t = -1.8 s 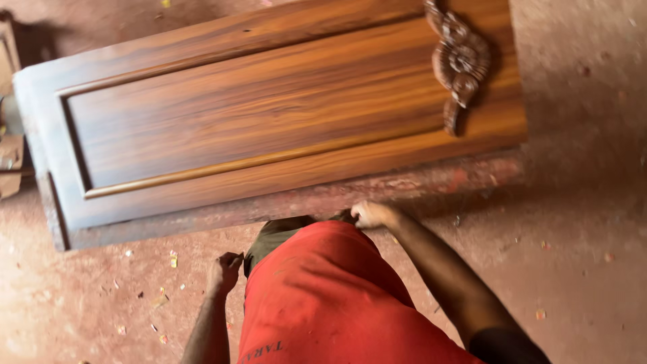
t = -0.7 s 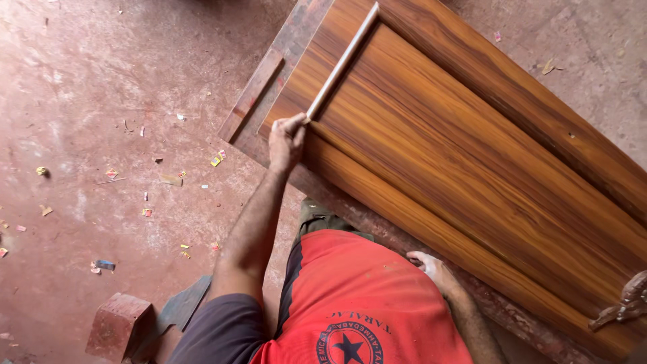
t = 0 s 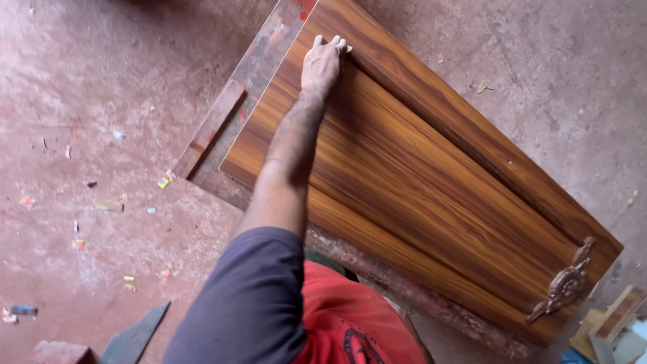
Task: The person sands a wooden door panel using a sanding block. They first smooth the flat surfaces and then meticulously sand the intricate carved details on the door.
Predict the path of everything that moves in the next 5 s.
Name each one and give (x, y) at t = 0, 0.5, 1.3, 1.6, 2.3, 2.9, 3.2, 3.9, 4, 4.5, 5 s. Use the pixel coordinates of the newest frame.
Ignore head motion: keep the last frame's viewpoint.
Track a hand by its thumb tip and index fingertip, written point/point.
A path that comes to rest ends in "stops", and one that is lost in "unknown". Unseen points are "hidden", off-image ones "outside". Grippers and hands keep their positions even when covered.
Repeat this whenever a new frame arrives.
folded tan sandpaper: (348, 49) (269, 166) hidden hidden (273, 162) (337, 187) hidden hidden hidden hidden (305, 180)
left hand: (339, 54)/(341, 48) (261, 173)/(267, 162) (341, 55)/(333, 50) unknown
right hand: (394, 294)/(397, 276) (375, 279)/(375, 259) (373, 307)/(379, 291) (369, 310)/(373, 294) (371, 304)/(377, 286) (394, 333)/(396, 319) (398, 356)/(400, 341) outside outside outside/(418, 362) outside/(395, 362)

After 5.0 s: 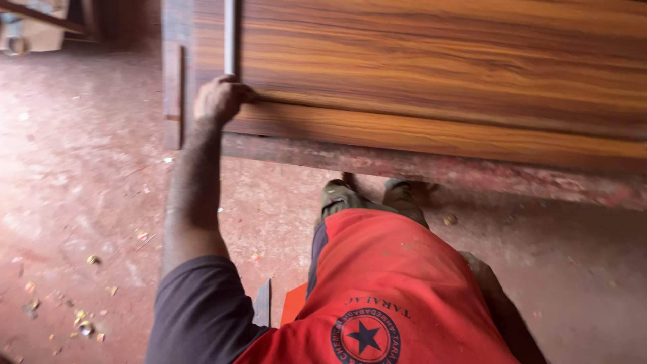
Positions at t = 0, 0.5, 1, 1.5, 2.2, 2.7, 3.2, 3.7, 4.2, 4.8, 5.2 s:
folded tan sandpaper: (250, 95) (437, 96) hidden hidden (364, 80) outside hidden hidden hidden hidden hidden
left hand: (248, 98)/(251, 94) (435, 110)/(436, 107) outside (473, 104)/(465, 104) (348, 63)/(353, 63) (301, 54)/(282, 38) (302, 68)/(294, 52) (310, 67)/(297, 68) (380, 73)/(335, 64) (381, 89)/(336, 59) (380, 91)/(339, 54)
right hand: (453, 263)/(453, 255) (470, 272)/(474, 260) (540, 289)/(538, 281) (579, 252)/(575, 244) (385, 96)/(377, 44) outside outside outside outside outside outside

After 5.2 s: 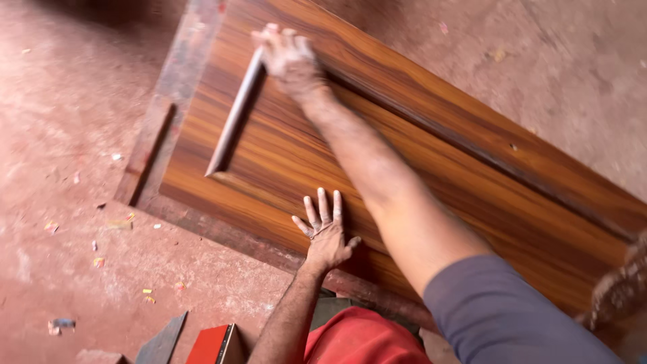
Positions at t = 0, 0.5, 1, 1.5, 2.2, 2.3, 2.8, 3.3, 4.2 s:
left hand: (360, 242)/(333, 192) (366, 247)/(341, 194) (370, 243)/(340, 192) (383, 236)/(347, 193) (541, 363)/(545, 356) outside/(551, 358) (546, 348)/(543, 317) (536, 342)/(525, 302) (536, 343)/(523, 299)
right hand: (279, 44)/(269, 31) (319, 77)/(310, 56) (571, 214)/(567, 202) outside outside outside outside/(641, 342) outside outside

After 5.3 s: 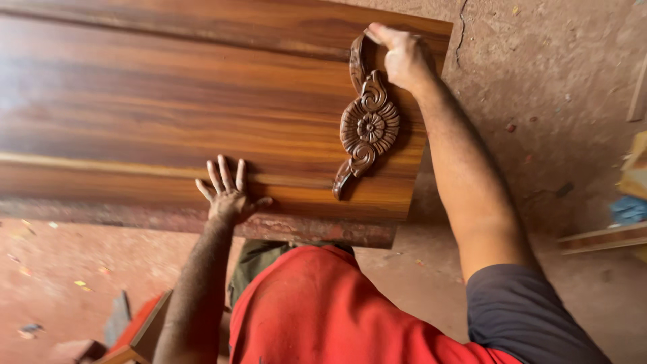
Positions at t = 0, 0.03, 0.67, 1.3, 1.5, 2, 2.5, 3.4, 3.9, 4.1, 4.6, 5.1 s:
folded tan sandpaper: (373, 36) (375, 34) (402, 140) (376, 165) (364, 176) (346, 195) (363, 183) (338, 269) (415, 278) (371, 254) (340, 216) (465, 199)
left hand: (271, 201)/(240, 158) (271, 201)/(240, 159) (269, 206)/(242, 161) (196, 285)/(179, 268) (194, 293)/(180, 278) (191, 284)/(184, 265) (175, 296)/(167, 281) (332, 262)/(333, 254) (414, 275)/(418, 272) (369, 242)/(370, 236) (341, 216)/(334, 206) (473, 204)/(459, 196)
right hand: (400, 48)/(377, 27) (399, 46)/(377, 24) (399, 157)/(410, 140) (373, 176)/(382, 158) (358, 187)/(369, 170) (346, 204)/(351, 190) (367, 179)/(367, 184) (344, 274)/(333, 264) (433, 256)/(425, 263) (459, 244)/(444, 240) (500, 246)/(487, 238) (553, 192)/(539, 171)

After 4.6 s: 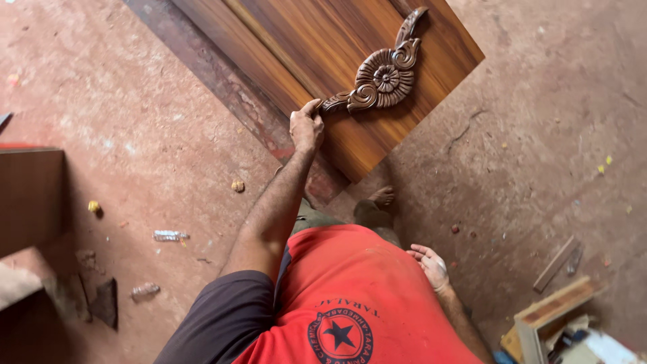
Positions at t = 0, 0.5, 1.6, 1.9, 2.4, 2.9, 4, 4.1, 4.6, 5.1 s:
folded tan sandpaper: (316, 111) (428, 159) (389, 54) (377, 22) (372, 45) (368, 68) (364, 91) (355, 88) (407, 13) (406, 25)
left hand: (317, 111)/(318, 98) (432, 166)/(424, 157) (391, 47)/(398, 36) (407, 33)/(404, 36) (390, 33)/(390, 26) (367, 68)/(366, 72) (359, 74)/(355, 84) (353, 68)/(349, 77) (407, 14)/(405, 16) (410, 29)/(404, 27)
right hand: (418, 249)/(411, 239) (492, 204)/(492, 180) (515, 112)/(507, 104) (529, 77)/(522, 72) (545, 46)/(536, 42) (538, 35)/(529, 28) (535, 25)/(527, 17) (536, 23)/(528, 15) (538, 23)/(531, 15) (544, 18)/(537, 10)

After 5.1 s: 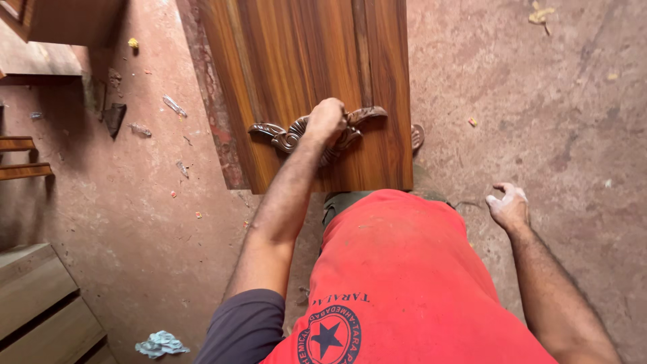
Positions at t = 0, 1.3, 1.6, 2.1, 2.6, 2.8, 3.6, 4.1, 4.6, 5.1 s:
folded tan sandpaper: (344, 116) (309, 204) (295, 213) (275, 226) (259, 273) (258, 288) (277, 293) (245, 273) (251, 268) (255, 245)
left hand: (342, 122)/(342, 115) (295, 199)/(289, 193) (294, 222)/(279, 202) (265, 228)/(257, 210) (254, 262)/(260, 259) (246, 277)/(252, 272) (275, 292)/(273, 288) (235, 271)/(238, 261) (245, 268)/(234, 265) (253, 258)/(251, 251)
right hand: (487, 195)/(495, 183) (319, 193)/(306, 186) (307, 204)/(296, 201) (291, 216)/(289, 212) (252, 251)/(258, 247) (256, 271)/(260, 269) (271, 272)/(277, 264) (267, 271)/(248, 253) (252, 266)/(239, 261) (265, 246)/(253, 231)

